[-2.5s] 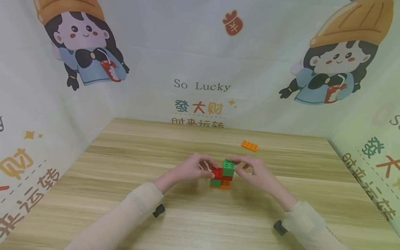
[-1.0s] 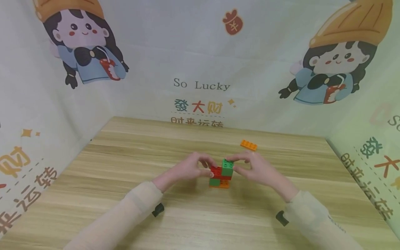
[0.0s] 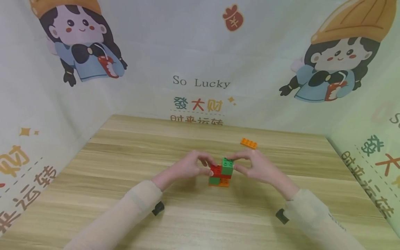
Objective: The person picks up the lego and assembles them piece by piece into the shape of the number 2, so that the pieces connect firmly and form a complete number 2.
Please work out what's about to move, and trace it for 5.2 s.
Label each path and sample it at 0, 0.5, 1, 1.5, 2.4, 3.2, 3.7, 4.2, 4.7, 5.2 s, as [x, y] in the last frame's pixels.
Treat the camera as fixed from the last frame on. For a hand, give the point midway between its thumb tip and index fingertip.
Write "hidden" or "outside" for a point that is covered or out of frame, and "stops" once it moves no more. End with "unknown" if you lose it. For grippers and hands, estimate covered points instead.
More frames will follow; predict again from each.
flat orange lego plate: [249, 143] [249, 143] [249, 143] [249, 143] [249, 143] [248, 143] [248, 143] [246, 139] [241, 137] [235, 134]
right hand: [223, 159] [223, 159] [226, 153] [235, 139] [241, 136] [238, 141] [239, 142] [238, 138] [233, 136] [228, 134]

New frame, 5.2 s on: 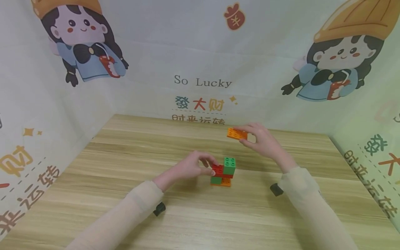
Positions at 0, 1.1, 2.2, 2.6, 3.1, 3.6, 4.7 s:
flat orange lego plate: [237, 134] [230, 142] [227, 154] [225, 157] stops
right hand: [229, 134] [223, 142] [220, 154] stops

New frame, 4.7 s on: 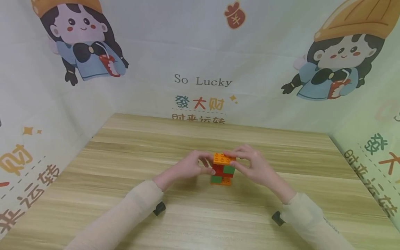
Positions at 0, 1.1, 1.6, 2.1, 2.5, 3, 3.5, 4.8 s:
green square lego brick: [229, 169] [229, 169] [229, 169] [229, 168] [229, 163] [229, 158] [229, 154] [227, 149]
flat orange lego plate: [224, 158] [224, 159] [224, 159] [224, 158] [224, 152] [224, 148] [224, 145] [224, 143]
red, green and orange lego stack: [221, 176] [221, 176] [221, 176] [222, 176] [221, 174] [221, 172] [221, 169] [220, 165]
left hand: [211, 165] [211, 165] [211, 165] [211, 165] [212, 161] [211, 159] [211, 157] [209, 160]
right hand: [220, 156] [220, 157] [220, 157] [221, 155] [220, 150] [221, 153] [221, 152] [220, 148]

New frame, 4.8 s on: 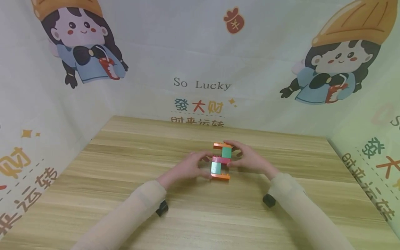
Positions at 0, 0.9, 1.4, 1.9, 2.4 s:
green square lego brick: [226, 152] [226, 155] [226, 159] stops
flat orange lego plate: [223, 146] [222, 150] [222, 154] stops
red, green and orange lego stack: [219, 168] [220, 170] [220, 174] stops
left hand: [208, 163] [208, 166] [209, 169] stops
right hand: [219, 151] [219, 153] [219, 157] stops

